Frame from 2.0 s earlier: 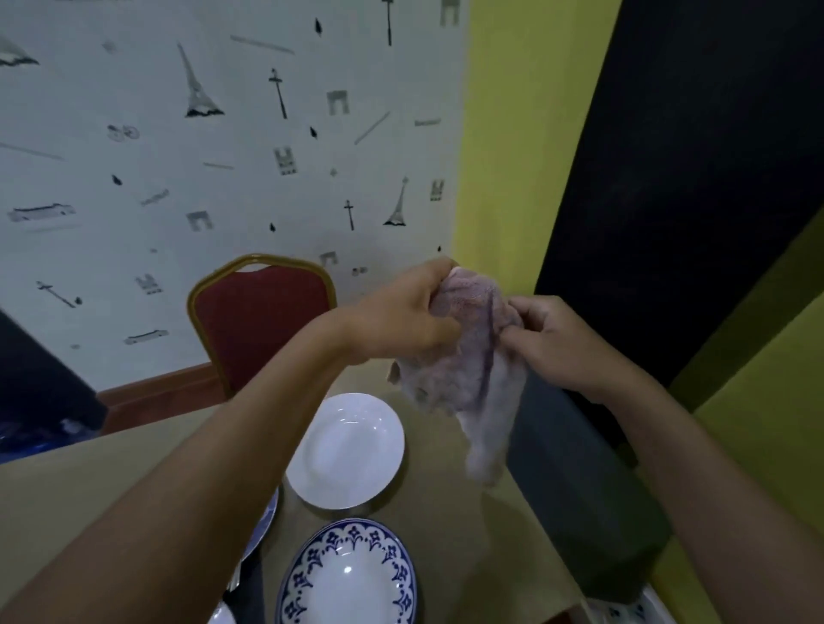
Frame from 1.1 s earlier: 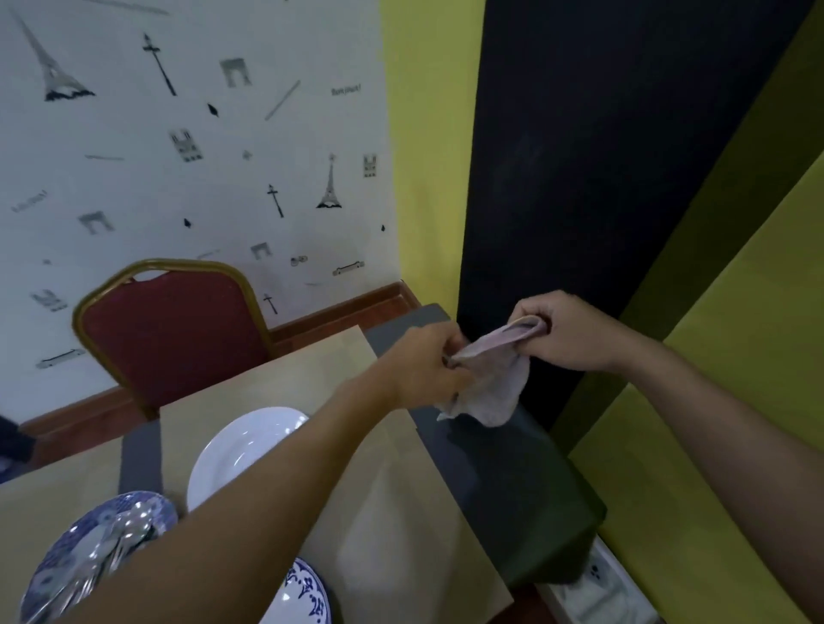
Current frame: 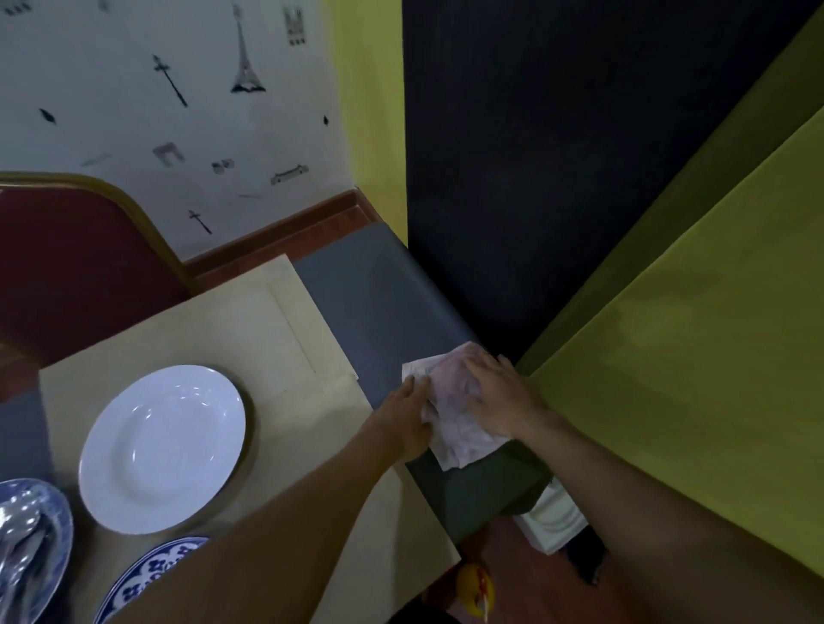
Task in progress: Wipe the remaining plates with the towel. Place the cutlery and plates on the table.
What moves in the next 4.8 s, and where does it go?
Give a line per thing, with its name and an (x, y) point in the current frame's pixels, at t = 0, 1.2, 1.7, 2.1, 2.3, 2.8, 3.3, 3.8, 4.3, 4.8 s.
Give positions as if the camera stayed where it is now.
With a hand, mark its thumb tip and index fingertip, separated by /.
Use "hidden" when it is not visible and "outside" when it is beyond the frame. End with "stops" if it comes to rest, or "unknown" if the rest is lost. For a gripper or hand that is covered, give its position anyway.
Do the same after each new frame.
pale pink towel: (455, 405) hidden (387, 402) stops
blue-rimmed plate of cutlery: (23, 547) (23, 547) (23, 547) outside outside outside outside outside outside outside
left hand: (436, 419)/(429, 373) outside outside outside outside outside outside outside outside outside
right hand: (464, 388)/(463, 351) outside/(25, 368) outside (49, 548)/(51, 575) (65, 556)/(78, 570) (13, 555)/outside outside outside outside outside

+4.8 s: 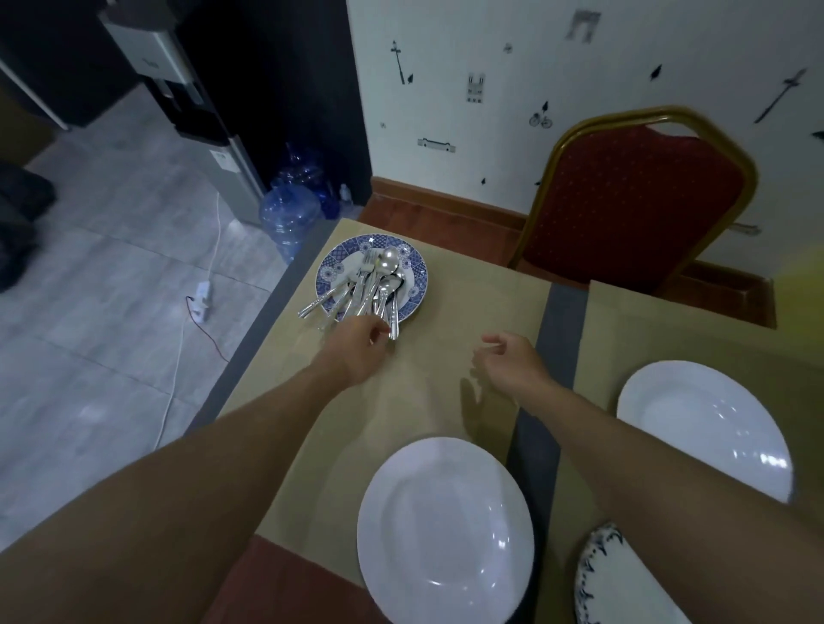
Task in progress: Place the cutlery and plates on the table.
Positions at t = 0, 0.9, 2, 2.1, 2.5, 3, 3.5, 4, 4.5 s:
large white plate: (445, 535) (440, 535) (312, 439) (310, 435) (306, 433) stops
white deep plate: (706, 430) (706, 430) (706, 430) (706, 430) (706, 430) (706, 430) (706, 430) (684, 438) (687, 442)
left hand: (382, 335)/(386, 338) (357, 500)/(371, 483) (246, 417)/(253, 408) (247, 411)/(252, 403) (250, 407)/(249, 396) (311, 389)/(312, 367) (492, 413)/(494, 395) (627, 468)/(609, 435) (649, 445)/(642, 409)
right hand: (475, 349)/(482, 340) (501, 510)/(490, 486) (378, 416)/(360, 395) (375, 414)/(356, 392) (371, 411)/(359, 394) (417, 400)/(423, 384) (592, 438)/(592, 424) (755, 504)/(752, 492) (775, 504)/(785, 472)

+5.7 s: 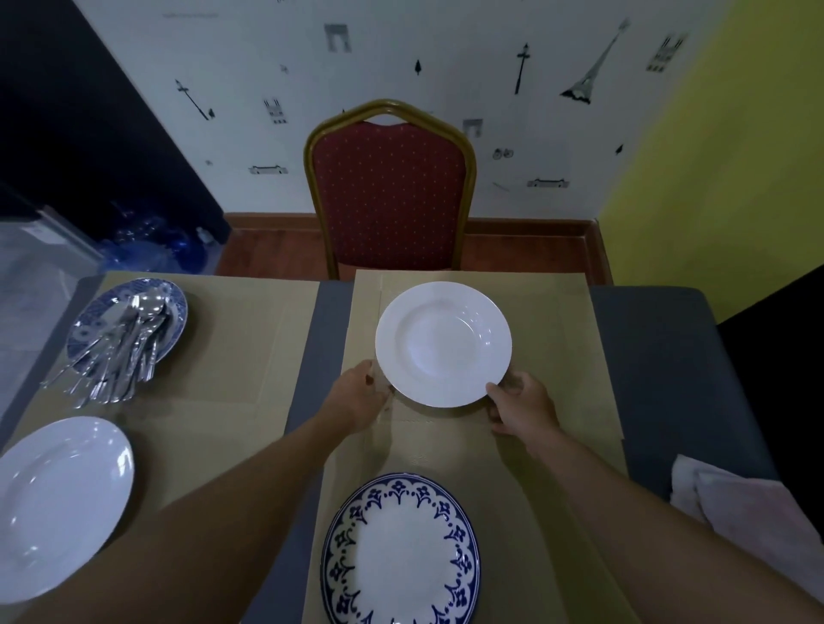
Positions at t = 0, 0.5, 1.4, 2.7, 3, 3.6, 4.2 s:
white plate with navy ornamental border: (400, 560) (402, 552) (438, 530) (439, 538) (442, 522) stops
left hand: (387, 383)/(378, 366) (367, 490)/(362, 492) (375, 497)/(393, 475) (384, 496)/(394, 473) (376, 468)/(369, 439) (245, 393)/(223, 362) (111, 365)/(107, 343)
right hand: (491, 384)/(501, 373) (449, 492)/(457, 491) (501, 518)/(482, 501) (501, 516)/(483, 502) (470, 473)/(482, 444) (306, 376)/(352, 332) (167, 343)/(234, 311)

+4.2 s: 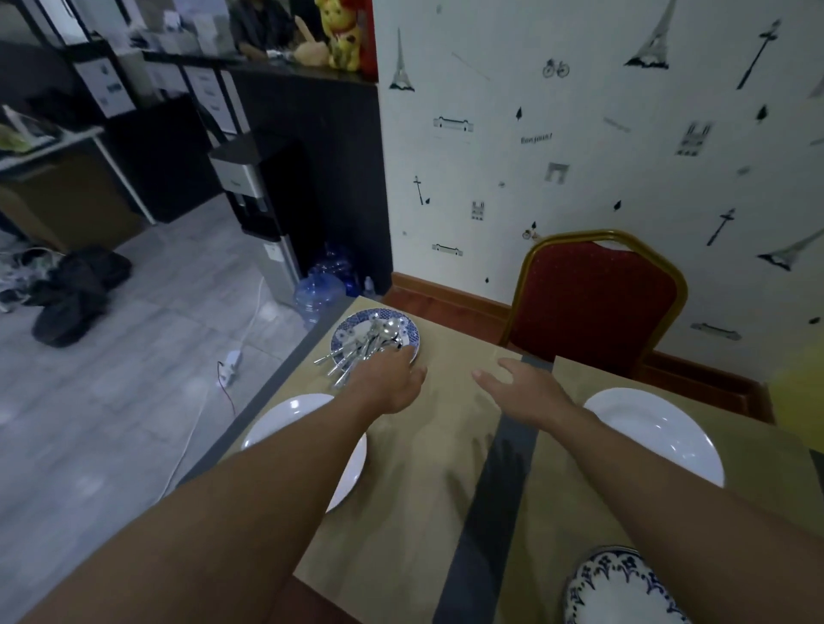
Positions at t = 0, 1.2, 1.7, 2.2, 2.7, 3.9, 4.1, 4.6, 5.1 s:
silver fork: hidden hidden hidden (358, 332) (383, 337) (443, 388) (445, 382) (438, 363) (443, 358)
silver spoon: hidden (378, 336) (376, 337) (372, 335) (405, 343) (476, 398) (479, 398) (499, 384) (491, 390)
left hand: (421, 368)/(407, 352) (361, 348)/(357, 350) (359, 349)/(356, 355) (359, 347)/(358, 353) (376, 349)/(375, 356) (441, 398)/(437, 402) (438, 396)/(438, 399) (432, 370)/(438, 367) (442, 349)/(444, 352)
right hand: (471, 367)/(497, 358) (373, 354)/(375, 360) (365, 353)/(382, 353) (375, 354)/(379, 353) (404, 365)/(403, 361) (472, 419)/(471, 431) (480, 420)/(477, 425) (502, 394)/(505, 390) (510, 375)/(501, 383)

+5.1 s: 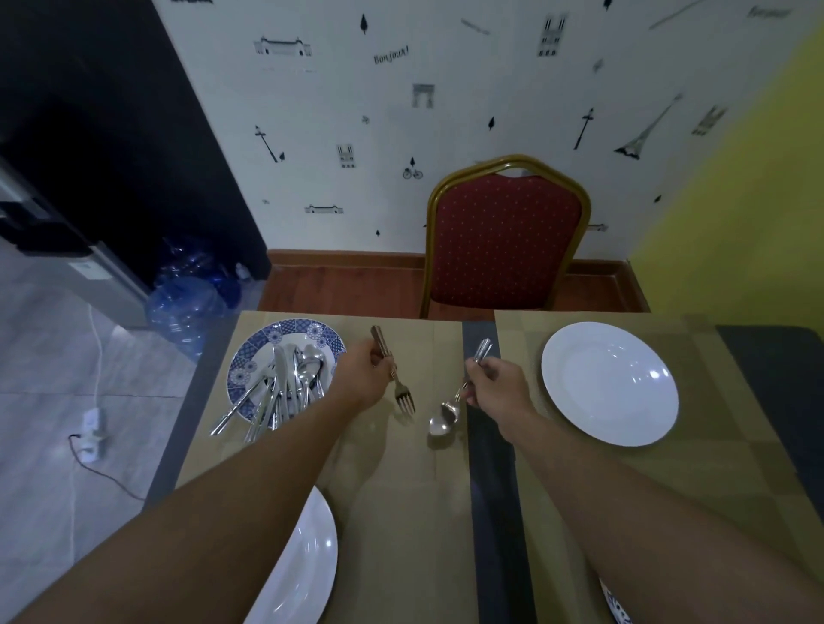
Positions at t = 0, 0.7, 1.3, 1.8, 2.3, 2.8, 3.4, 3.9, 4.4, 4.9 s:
silver fork: (393, 371) (413, 405) (415, 408) (421, 402) stops
silver spoon: (461, 390) (452, 398) (449, 397) (450, 401) stops
left hand: (385, 357)/(388, 360) (411, 389)/(413, 379) (419, 437)/(420, 374) (423, 429)/(427, 368) (424, 427)/(428, 368) (428, 423)/(427, 364) (349, 377)/(344, 360) (273, 401)/(266, 400) (279, 394)/(267, 397) (294, 386)/(286, 407)
right hand: (472, 361)/(466, 373) (453, 379)/(453, 386) (447, 432)/(449, 373) (448, 432)/(450, 374) (450, 435)/(451, 378) (451, 436)/(452, 377) (395, 380)/(409, 356) (360, 434)/(373, 415) (362, 507)/(370, 457) (359, 510)/(369, 459)

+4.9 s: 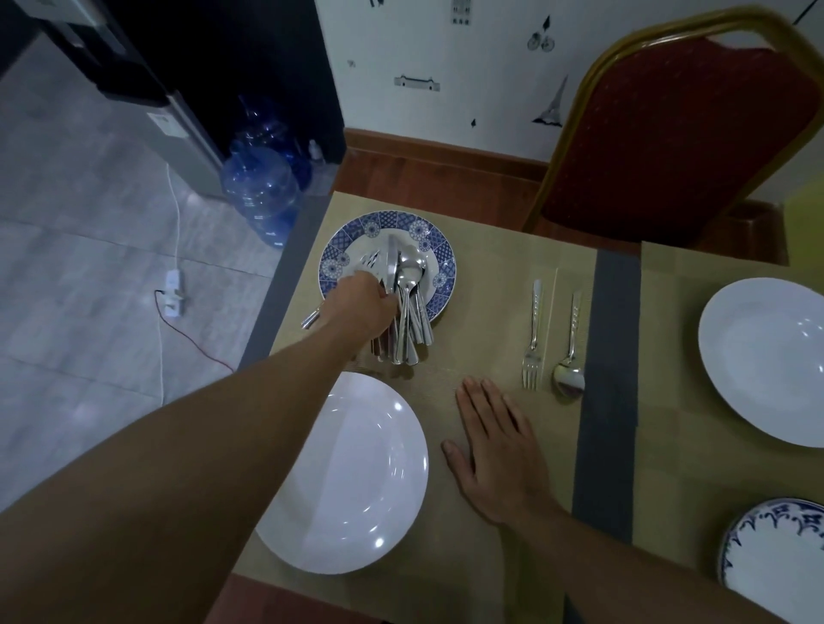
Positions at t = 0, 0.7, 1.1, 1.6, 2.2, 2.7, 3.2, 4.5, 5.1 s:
silver table knife: (390, 289) (389, 275) (412, 282) (478, 195) (511, 289) (510, 311) (509, 311) (508, 322) (501, 318)
left hand: (394, 291)/(383, 313) (393, 274)/(391, 257) (403, 276)/(410, 269) (472, 209)/(467, 209) (511, 274)/(513, 286) (518, 298)/(505, 284) (513, 353)/(525, 271) (504, 372)/(519, 284) (491, 366)/(515, 278)
right hand: (450, 437)/(465, 386) (449, 437)/(465, 386) (449, 437)/(464, 386) (449, 438)/(463, 388) (448, 438)/(464, 387) (449, 437)/(464, 387) (448, 436)/(463, 386) (513, 472)/(537, 411) (513, 471)/(536, 410)

